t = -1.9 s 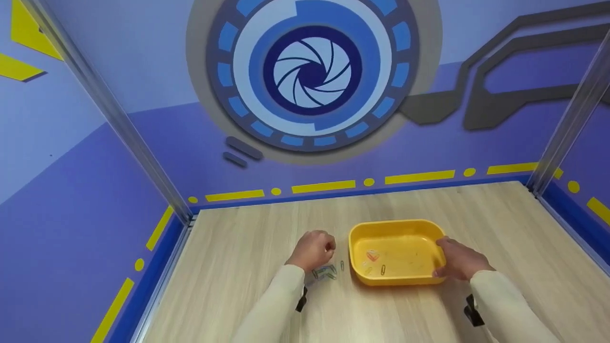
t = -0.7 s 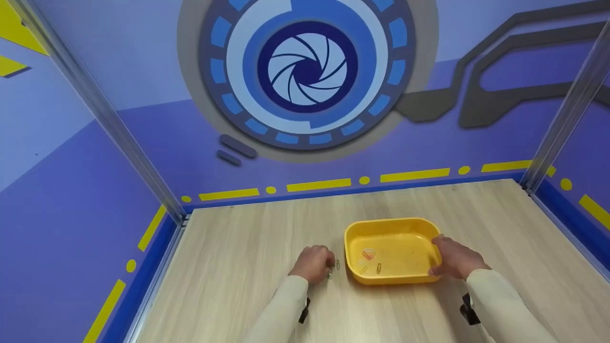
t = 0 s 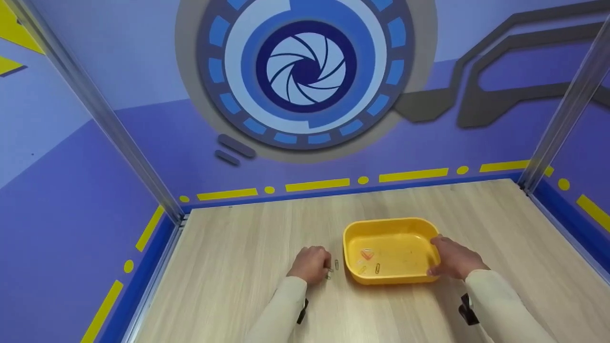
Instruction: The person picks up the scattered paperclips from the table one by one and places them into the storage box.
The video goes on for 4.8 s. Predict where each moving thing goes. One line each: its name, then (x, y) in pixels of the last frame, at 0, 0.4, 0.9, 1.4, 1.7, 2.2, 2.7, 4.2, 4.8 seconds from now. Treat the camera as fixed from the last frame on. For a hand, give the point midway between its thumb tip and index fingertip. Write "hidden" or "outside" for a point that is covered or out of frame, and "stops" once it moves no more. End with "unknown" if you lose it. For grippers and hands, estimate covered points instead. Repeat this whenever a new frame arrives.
green paperclip: hidden (330, 267) (329, 260) (348, 255) (356, 255) (358, 271) stops
left hand: (329, 271) (329, 269) (331, 263) (351, 257) (358, 258) (359, 253) (344, 251) (341, 264) (342, 271)

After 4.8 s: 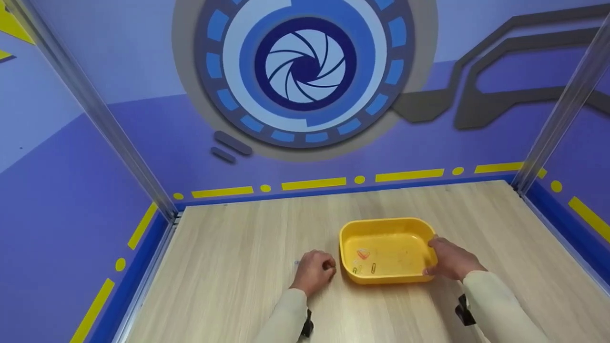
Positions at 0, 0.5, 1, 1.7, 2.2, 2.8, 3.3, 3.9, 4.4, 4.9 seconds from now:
green paperclip: (334, 267) (330, 267) (331, 265) (338, 250) (352, 250) (363, 269) stops
left hand: (338, 270) (334, 269) (335, 268) (341, 253) (357, 252) (361, 254) (351, 255) (326, 260) (305, 264) (300, 263)

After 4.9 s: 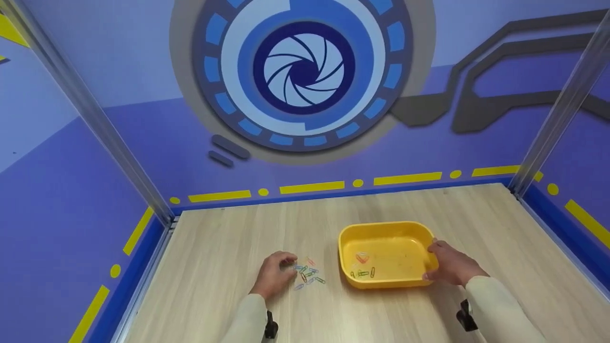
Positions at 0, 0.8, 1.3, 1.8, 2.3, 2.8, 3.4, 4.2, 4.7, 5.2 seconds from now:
blue paperclip: (297, 267) (298, 268) (300, 270) (303, 269) (318, 263) (341, 255) (356, 255) (353, 268) stops
left hand: (299, 268) (300, 274) (302, 275) (306, 272) (322, 265) (344, 257) (357, 257) (355, 255) (339, 260) (321, 267)

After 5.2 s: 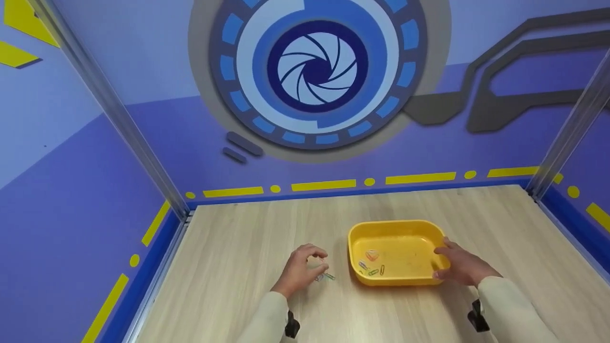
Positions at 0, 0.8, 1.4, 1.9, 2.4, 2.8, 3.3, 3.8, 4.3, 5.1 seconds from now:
blue paperclip: hidden hidden (311, 282) (311, 283) (312, 284) (316, 279) (332, 265) (352, 256) (366, 254) (374, 272)
left hand: (331, 263) (314, 282) (311, 285) (310, 285) (311, 284) (315, 279) (334, 266) (353, 258) (367, 257) (373, 249)

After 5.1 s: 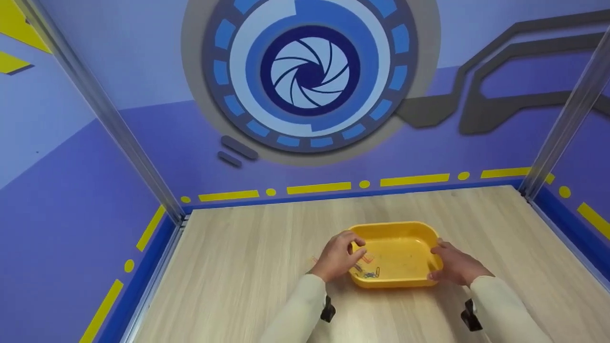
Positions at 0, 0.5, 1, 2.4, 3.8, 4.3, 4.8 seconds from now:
dark red paperclip: (309, 279) (309, 279) (309, 279) (309, 279) (308, 277) (312, 274) (322, 268)
left hand: (368, 251) (348, 249) (329, 256) (313, 277) (310, 281) (314, 278) (324, 270)

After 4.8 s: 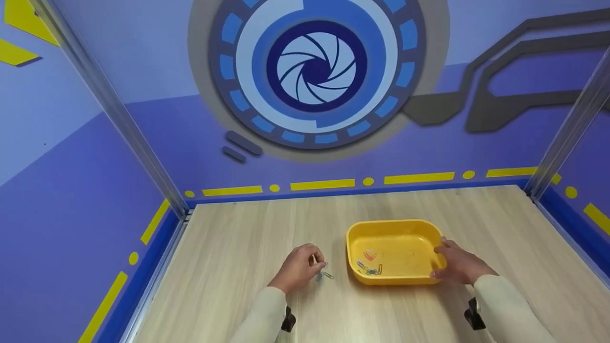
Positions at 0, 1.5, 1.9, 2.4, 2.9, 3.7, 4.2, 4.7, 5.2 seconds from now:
dark red paperclip: (325, 264) (367, 255) (368, 264) stops
left hand: (327, 266) (367, 258) (373, 251) (365, 246) (346, 246) (319, 258) (323, 266) stops

